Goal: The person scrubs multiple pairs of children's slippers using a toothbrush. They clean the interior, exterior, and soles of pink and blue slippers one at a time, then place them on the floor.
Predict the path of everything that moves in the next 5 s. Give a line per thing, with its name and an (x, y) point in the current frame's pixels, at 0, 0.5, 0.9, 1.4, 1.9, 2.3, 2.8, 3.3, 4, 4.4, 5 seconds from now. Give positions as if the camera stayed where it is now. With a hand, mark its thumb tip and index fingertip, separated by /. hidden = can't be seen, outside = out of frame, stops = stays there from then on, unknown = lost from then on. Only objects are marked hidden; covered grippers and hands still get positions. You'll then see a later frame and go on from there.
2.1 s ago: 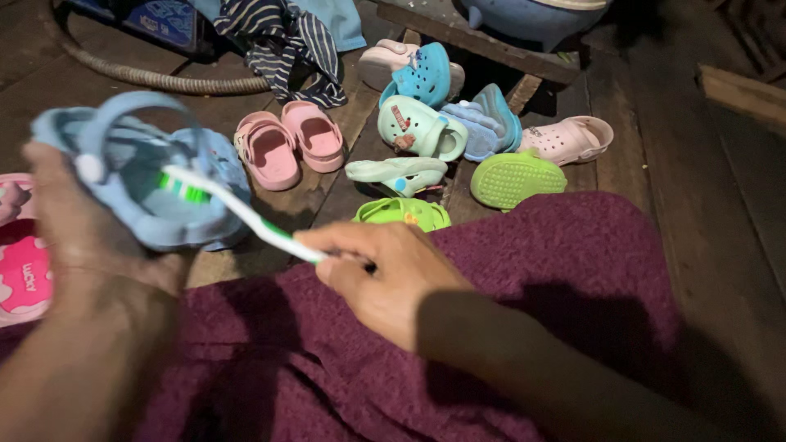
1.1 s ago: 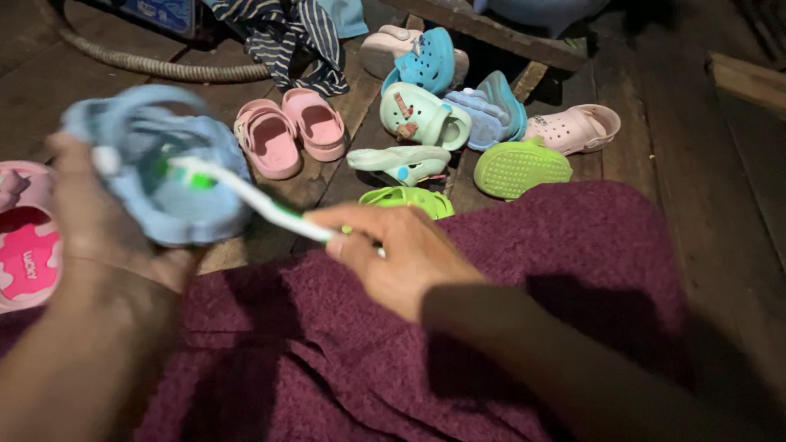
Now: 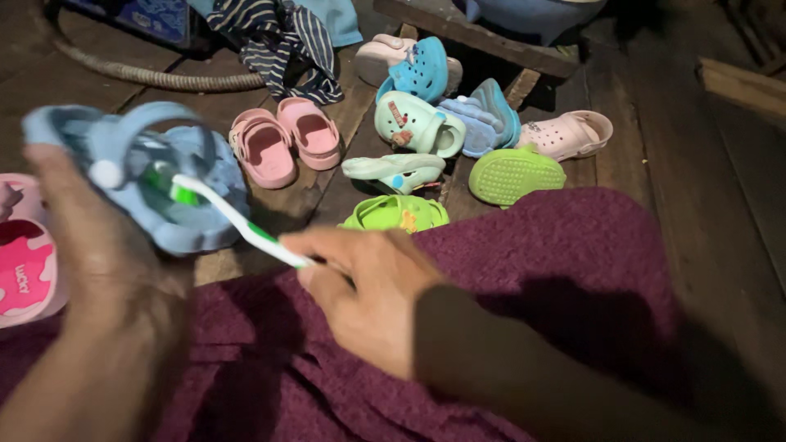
green and white toothbrush: (248, 230) (248, 244) (243, 247) (258, 234) (256, 232) (232, 244) (268, 193) (260, 186) (308, 165) (297, 203) (304, 185)
small light blue strap sandal: (138, 178) (136, 189) (131, 194) (153, 195) (198, 206) (147, 187) (233, 194) (224, 175) (171, 151) (175, 145) (223, 117)
left hand: (36, 142)/(151, 128) (27, 159)/(121, 141) (31, 162)/(137, 145) (50, 150)/(154, 152) (103, 171)/(198, 158) (34, 180)/(137, 160) (141, 146)/(219, 143) (121, 130)/(217, 124) (34, 112)/(152, 127) (36, 113)/(149, 132) (227, 137)/(200, 102)
right hand: (304, 267)/(283, 243) (312, 288)/(295, 269) (314, 296)/(291, 277) (321, 276)/(302, 260) (309, 270)/(284, 255) (320, 282)/(285, 264) (318, 226)/(293, 211) (311, 228)/(287, 210) (371, 221)/(347, 191) (327, 265)/(314, 227) (305, 210)/(293, 196)

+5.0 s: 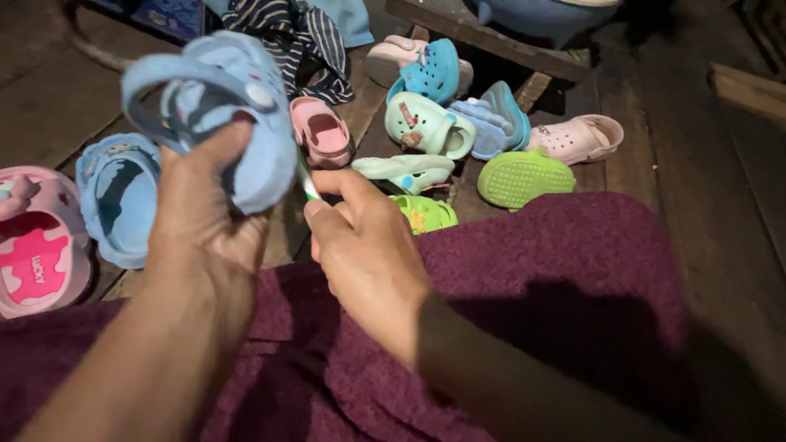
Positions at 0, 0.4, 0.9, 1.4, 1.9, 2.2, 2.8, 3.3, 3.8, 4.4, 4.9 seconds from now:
green and white toothbrush: (307, 184) (278, 169) (264, 115) (267, 121) (254, 145) (282, 162) (282, 133) (266, 159) (311, 142) (294, 157) (307, 161)
small light blue strap sandal: (227, 117) (167, 107) (205, 106) (200, 104) (160, 100) (221, 110) (215, 120) (210, 106) (219, 142) (236, 140) (222, 164)
left hand: (232, 137)/(205, 101) (187, 128)/(126, 73) (217, 121)/(167, 74) (208, 120)/(160, 67) (179, 114)/(125, 78) (233, 119)/(193, 66) (223, 120)/(226, 96) (245, 145)/(208, 77) (231, 178)/(209, 99) (264, 178)/(219, 111) (220, 195)/(150, 81)
right hand: (308, 209)/(297, 195) (312, 233)/(288, 179) (277, 157)/(265, 134) (274, 160)/(265, 142) (256, 183)/(252, 164) (276, 174)/(265, 163) (296, 183)/(289, 152) (297, 192)/(283, 149) (351, 180)/(337, 160) (332, 188)/(315, 160) (353, 191)/(335, 176)

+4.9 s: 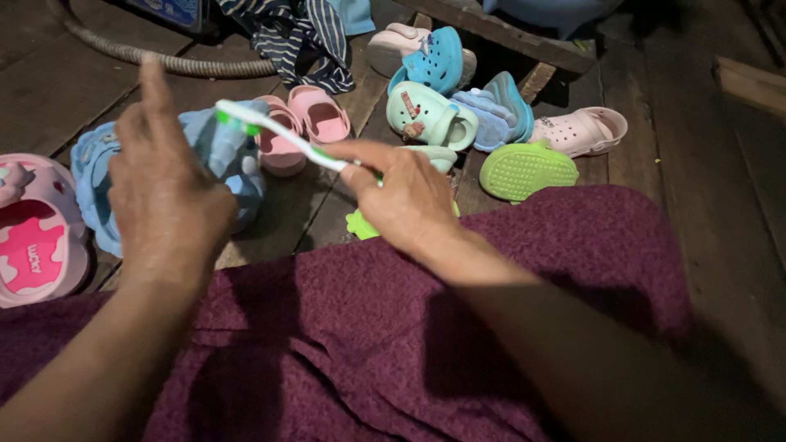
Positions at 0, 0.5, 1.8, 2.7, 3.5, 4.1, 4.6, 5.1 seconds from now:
green and white toothbrush: (307, 149) (335, 124) (257, 161) (267, 134) (261, 146) (229, 178) (267, 160) (249, 176)
small light blue strap sandal: (221, 150) (211, 144) (195, 114) (210, 109) (186, 109) (148, 103) (147, 90) (131, 94)
left hand: (219, 182)/(146, 63) (246, 173)/(212, 106) (147, 100)/(216, 107) (163, 101)/(211, 88) (144, 117)/(191, 95) (97, 97)/(163, 78) (97, 112)/(141, 87) (88, 105)/(143, 91)
right hand: (355, 180)/(336, 165) (359, 150)/(342, 124) (303, 190)/(272, 173) (290, 174)/(289, 169) (289, 179)/(293, 186) (278, 218)/(278, 224) (302, 200)/(301, 207) (305, 221)/(302, 235)

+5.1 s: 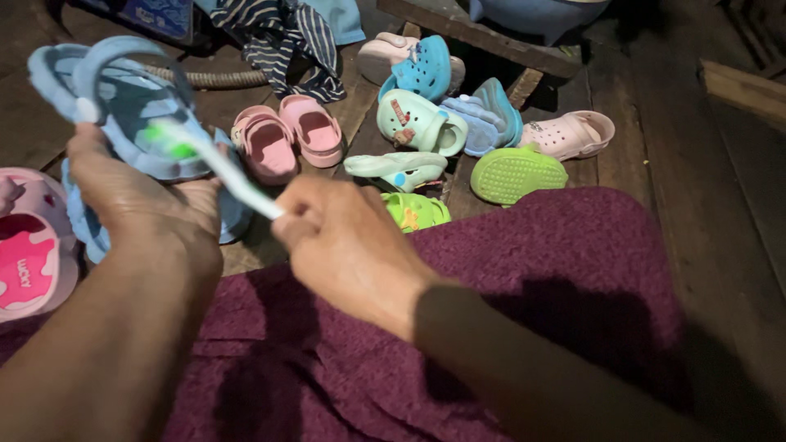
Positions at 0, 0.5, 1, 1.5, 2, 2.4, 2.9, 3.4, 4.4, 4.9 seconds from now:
green and white toothbrush: (239, 187) (230, 193) (276, 177) (253, 182) (234, 191) (245, 187) (275, 171) (237, 189) (136, 135) (34, 160)
small light blue strap sandal: (123, 108) (122, 109) (149, 110) (135, 114) (122, 117) (130, 116) (151, 115) (136, 119) (47, 189) (48, 208)
left hand: (80, 120)/(135, 105) (76, 126)/(148, 105) (102, 128)/(154, 101) (90, 126)/(138, 103) (83, 132)/(149, 111) (86, 122)/(156, 108) (105, 132)/(149, 107) (90, 122)/(163, 105) outside/(1, 182) outside
right hand: (296, 231)/(294, 244) (278, 230)/(273, 242) (312, 203)/(310, 213) (300, 215)/(299, 223) (288, 226)/(288, 235) (300, 228)/(294, 237) (328, 203)/(316, 212) (288, 223)/(289, 234) (174, 206)/(174, 206) (17, 223)/(25, 194)

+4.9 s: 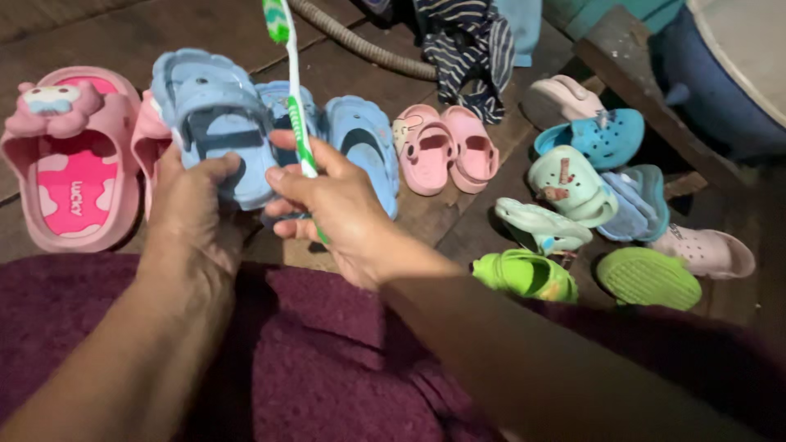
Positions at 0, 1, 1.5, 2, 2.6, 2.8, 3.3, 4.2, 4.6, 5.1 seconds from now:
green and white toothbrush: (297, 120) outside (215, 21) (213, 27) (323, 94) (387, 122) (534, 165) (699, 184) (679, 194) (753, 190)
small light blue strap sandal: (215, 125) (152, 18) (175, 50) (206, 58) stops
turquoise clog with brown charm: (653, 199) (653, 199) (653, 199) (653, 199) (653, 199) (653, 199) (653, 199) (653, 199) (673, 201) (712, 221)
left hand: (234, 157)/(225, 116) (134, 39)/outside (156, 53)/(129, 33) (165, 95)/(157, 105) (276, 132)/(269, 92) (327, 156)/(320, 119) (465, 197)/(468, 168) (601, 230)/(607, 198) (592, 228)/(599, 201) (574, 228)/(592, 204)
right hand: (270, 174)/(271, 143) (180, 29)/(185, 17) (190, 51)/(190, 46) (199, 67)/(199, 61) (307, 146)/(306, 132) (369, 173)/(367, 158) (503, 215)/(504, 197) (674, 220)/(671, 212) (670, 233)/(666, 223) (705, 237)/(717, 223)

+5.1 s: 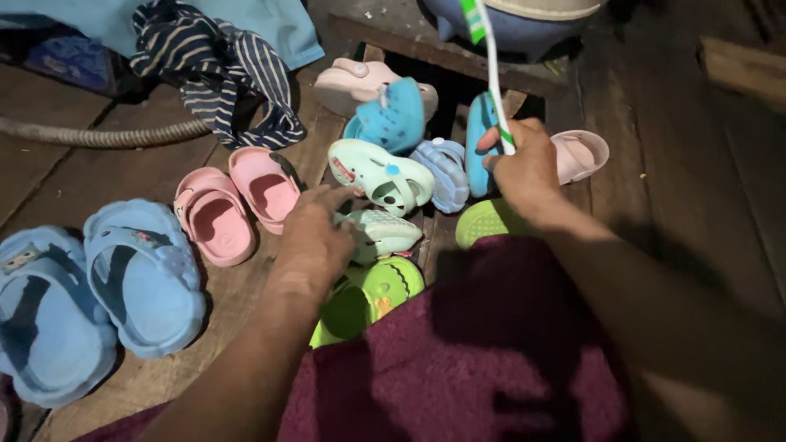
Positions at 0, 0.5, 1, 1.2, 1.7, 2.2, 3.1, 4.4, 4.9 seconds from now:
green and white toothbrush: (496, 98) (518, 112) (467, 94) (460, 134) (459, 129) (541, 81) (258, 270) (241, 289) (260, 276)
small light blue strap sandal: (442, 172) (442, 172) (442, 172) (442, 172) (458, 152) (408, 103) (171, 236) (172, 236) (192, 233)
turquoise clog with brown charm: (481, 145) (480, 162) (436, 256) stops
left hand: (348, 223)/(355, 189) (326, 280)/(323, 243) (362, 259)/(350, 207) (362, 256)/(350, 205) (353, 260)/(349, 216) (280, 211)/(273, 182) (100, 267)/(100, 219) outside/(137, 225) (27, 234)/(153, 226)
right hand: (484, 162)/(485, 145) (481, 175)/(487, 155) (467, 161)/(459, 155) (464, 180)/(459, 176) (467, 181)/(465, 174) (460, 153)/(452, 132) (303, 296)/(290, 269) (289, 298)/(272, 278) (311, 291)/(294, 272)

